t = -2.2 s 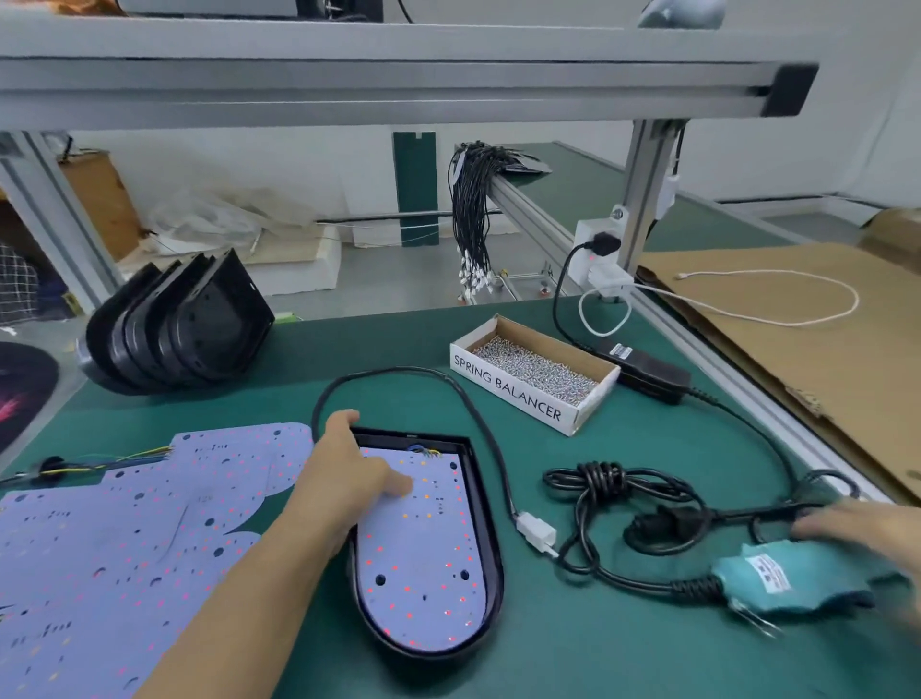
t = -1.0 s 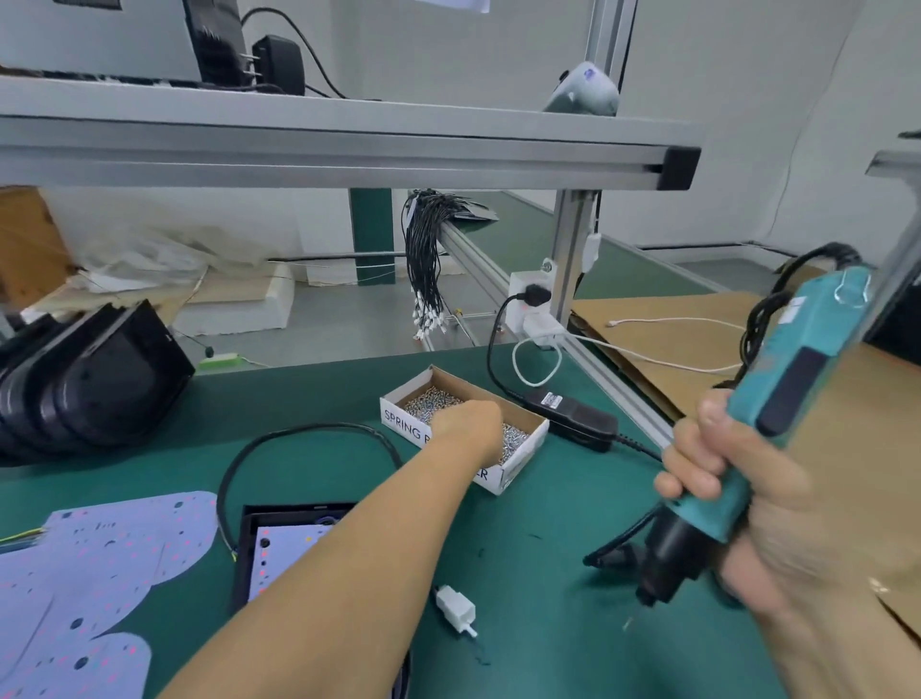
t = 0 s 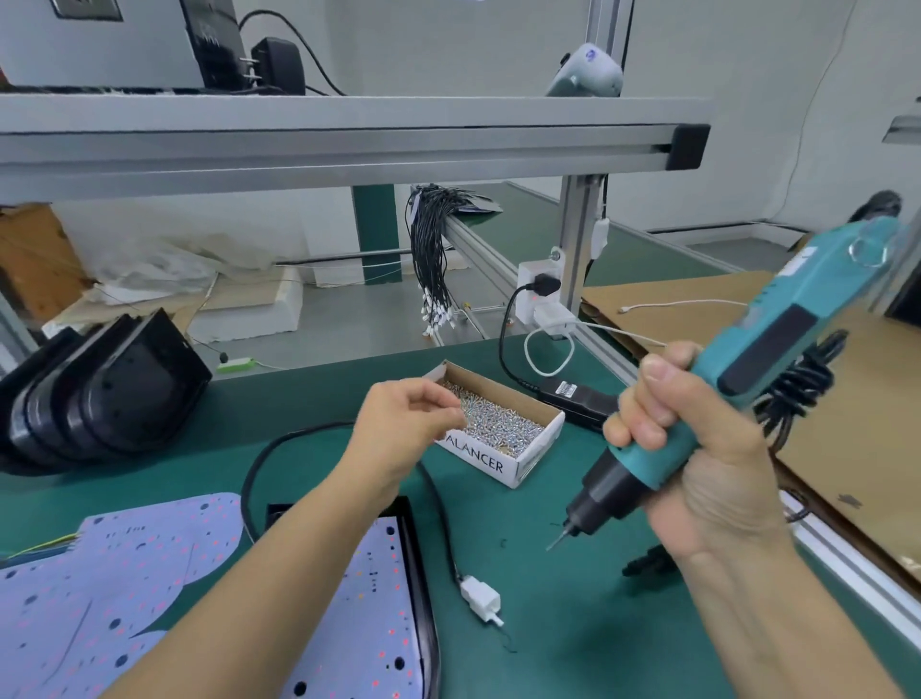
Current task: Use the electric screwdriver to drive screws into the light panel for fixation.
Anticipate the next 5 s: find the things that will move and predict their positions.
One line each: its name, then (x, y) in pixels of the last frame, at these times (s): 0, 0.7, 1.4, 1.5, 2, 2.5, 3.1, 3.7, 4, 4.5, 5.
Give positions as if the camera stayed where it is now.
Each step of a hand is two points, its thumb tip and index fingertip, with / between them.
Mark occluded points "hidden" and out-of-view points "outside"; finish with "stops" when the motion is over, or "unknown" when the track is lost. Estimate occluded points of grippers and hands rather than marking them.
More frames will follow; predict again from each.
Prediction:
teal electric screwdriver: (727, 382) outside (607, 358) (552, 367) (515, 385) (527, 387) (540, 427) (552, 429) (564, 435) (563, 477) (499, 524)
black lamp housing with LED panel and cable: (371, 613) (371, 613) (371, 613) (371, 613) (371, 613) (371, 613) (371, 613) (371, 613) (371, 613) (371, 613) (327, 644)
small silver screw: hidden hidden (420, 523) (396, 533) (376, 547) (377, 553) (389, 547) (393, 539) (386, 529) (390, 616) (375, 676)
left hand: (463, 422)/(462, 414) (618, 481)/(624, 479) (397, 557)/(415, 534) (365, 579)/(386, 557) (351, 601)/(342, 600) (313, 628)/(346, 599) (337, 587)/(361, 585) (346, 575)/(368, 556) (360, 575)/(368, 538) (276, 608)/(171, 540) (333, 678)/(320, 624)
right hand: (640, 370)/(679, 374) (860, 420)/outside (522, 349)/(574, 375) (473, 354)/(523, 387) (450, 358)/(495, 409) (459, 366)/(505, 414) (477, 393)/(515, 435) (481, 396)/(523, 437) (502, 392)/(538, 435) (489, 460)/(534, 499) (416, 525)/(455, 549)

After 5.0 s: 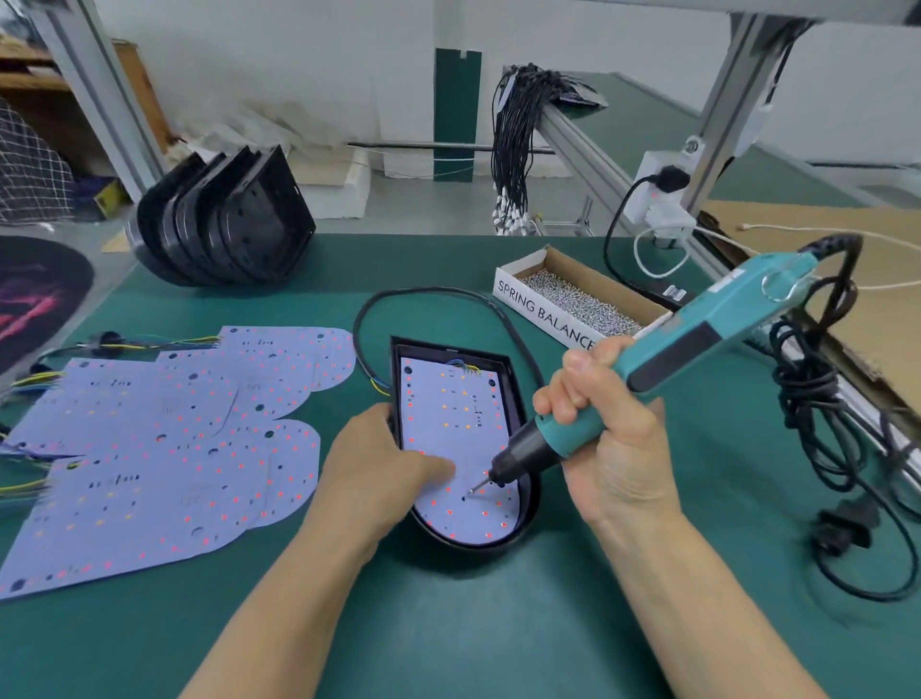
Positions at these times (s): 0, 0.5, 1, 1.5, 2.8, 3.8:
teal electric screwdriver: (651, 368) (615, 332) (606, 327) (765, 328) (836, 240) (663, 287)
black lamp housing with LED panel and cable: (460, 444) (459, 443) (454, 441) (458, 460) (455, 460) (475, 483)
small silver screw: (473, 491) (468, 497) (465, 498) (455, 513) stops
left hand: (453, 477)/(436, 440) (452, 475)/(437, 441) (449, 474)/(437, 437) (451, 435)/(408, 428) (567, 268)/(555, 284) (453, 420)/(483, 412)
right hand: (558, 360)/(602, 382) (513, 401)/(539, 375) (529, 423)/(533, 377) (804, 277)/(739, 304) (753, 198)/(788, 226) (655, 260)/(612, 285)

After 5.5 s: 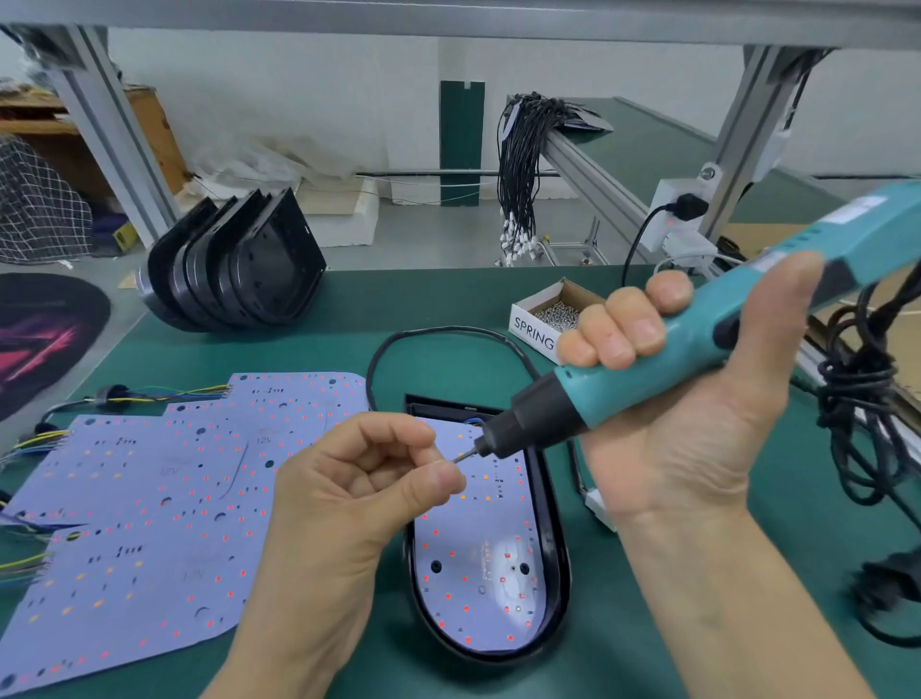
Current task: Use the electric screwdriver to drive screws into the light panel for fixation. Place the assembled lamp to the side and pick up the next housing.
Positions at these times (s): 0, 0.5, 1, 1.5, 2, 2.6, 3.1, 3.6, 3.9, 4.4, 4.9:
teal electric screwdriver: (712, 324) (666, 329) (592, 329) (566, 311) (693, 363) (740, 479) (729, 494) (732, 484) stops
black lamp housing with LED panel and cable: (482, 530) (482, 530) (482, 530) (482, 530) (482, 530) (482, 530) (482, 530) (482, 530) (482, 530) (487, 424) (670, 364)
small silver screw: (456, 461) (450, 445) (426, 448) (426, 448) hidden hidden hidden hidden hidden hidden hidden
left hand: (469, 493)/(445, 440) (436, 414)/(422, 392) (400, 425)/(385, 411) (403, 422)/(389, 407) (402, 384)/(389, 361) (639, 349)/(658, 337) (618, 334)/(636, 334) (394, 459)/(415, 426) (378, 450)/(386, 507) (458, 425)/(450, 462) (605, 291)/(636, 301)
right hand: (819, 288)/(671, 302) (676, 296)/(604, 324) (563, 299)/(547, 330) (517, 297)/(508, 344) (666, 305)/(655, 342) (713, 437)/(775, 407) (682, 403)/(730, 369) (546, 417)/(572, 423) (573, 418)/(578, 421) (545, 404)/(526, 376) (802, 356)/(793, 286)

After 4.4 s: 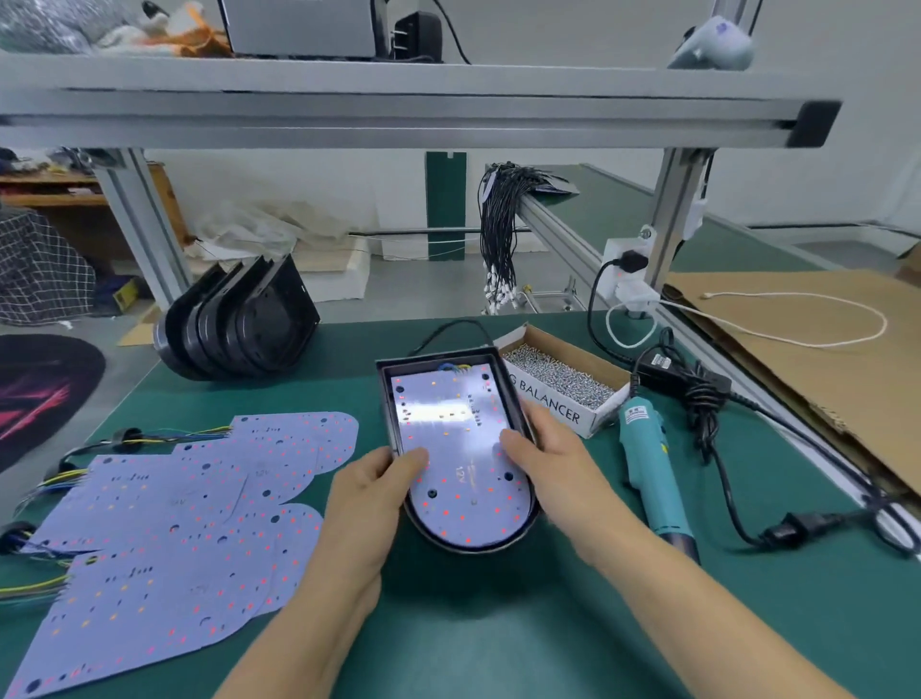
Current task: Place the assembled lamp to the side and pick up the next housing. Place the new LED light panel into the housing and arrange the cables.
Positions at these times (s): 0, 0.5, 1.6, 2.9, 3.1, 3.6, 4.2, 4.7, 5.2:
black lamp housing with LED panel and cable: (458, 450) (599, 391) outside hidden hidden hidden hidden hidden hidden
empty black lamp housing: (278, 317) (278, 317) (278, 317) (278, 317) (278, 317) (278, 317) (276, 305) (370, 354) (458, 505)
left hand: (428, 447)/(422, 477) (545, 334)/(562, 340) outside (437, 497)/(471, 408) (439, 489)/(466, 426) (253, 366)/(275, 334) (258, 353)/(265, 360) (345, 439)/(352, 432) (368, 518)/(376, 490)
right hand: (503, 428)/(486, 404) (684, 377)/(669, 325) outside (451, 495)/(427, 482) (464, 479)/(446, 477) (525, 442)/(517, 437) (503, 456)/(491, 449) (446, 305)/(459, 287) (473, 418)/(458, 418)

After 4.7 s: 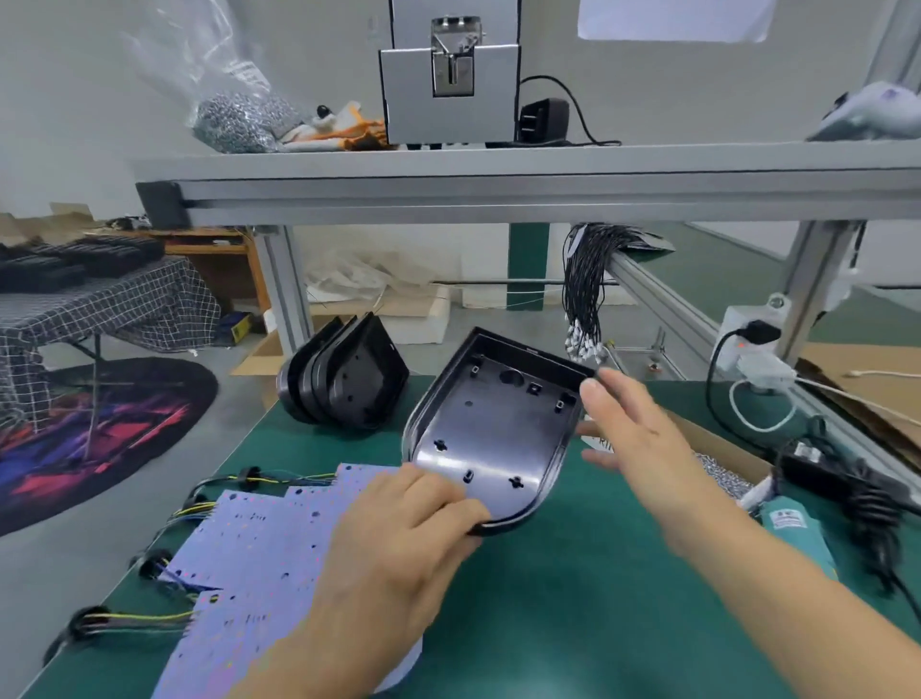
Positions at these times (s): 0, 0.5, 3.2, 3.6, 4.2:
empty black lamp housing: (497, 428) (570, 605) outside stops
LED light panel with black cable: hidden hidden (752, 622) (767, 691) (771, 619)
left hand: (473, 521)/(479, 514) (488, 612)/(496, 581) (683, 514)/(673, 526) (679, 583)/(671, 602) (551, 519)/(561, 444)
right hand: (580, 384)/(584, 361) (586, 500)/(569, 498) (781, 593)/(748, 561) (762, 590)/(762, 578) (610, 339)/(604, 361)

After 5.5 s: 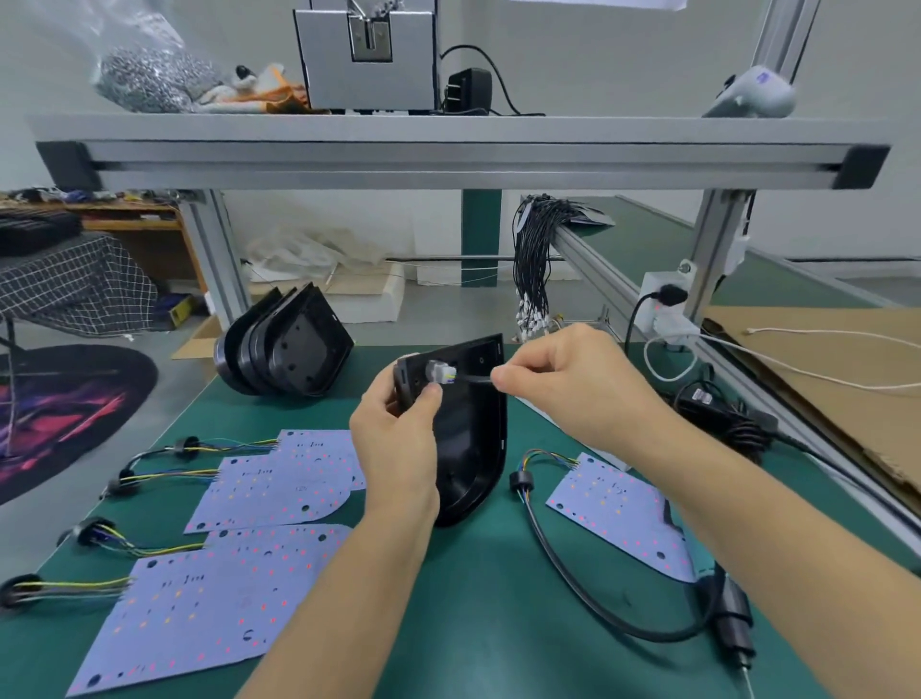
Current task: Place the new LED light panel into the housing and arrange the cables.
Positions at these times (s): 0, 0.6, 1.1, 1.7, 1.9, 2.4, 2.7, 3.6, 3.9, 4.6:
empty black lamp housing: (460, 429) (414, 425) (443, 416) (449, 419) (445, 426) (485, 446) (432, 451) (463, 448) (462, 465) (461, 453)
left hand: (438, 386)/(432, 364) (368, 383)/(370, 382) (382, 387)/(379, 382) (404, 393)/(402, 380) (393, 402)/(390, 392) (466, 410)/(464, 386) (401, 404)/(396, 393) (434, 432)/(436, 385) (449, 461)/(447, 391) (444, 466)/(444, 385)
right hand: (496, 367)/(520, 401) (517, 475)/(516, 478) (461, 596)/(443, 531) (462, 472)/(469, 424) (465, 511)/(454, 496) (465, 415)/(469, 415) (488, 472)/(466, 433) (453, 399)/(444, 382) (456, 397)/(452, 403) (466, 439)/(431, 398)

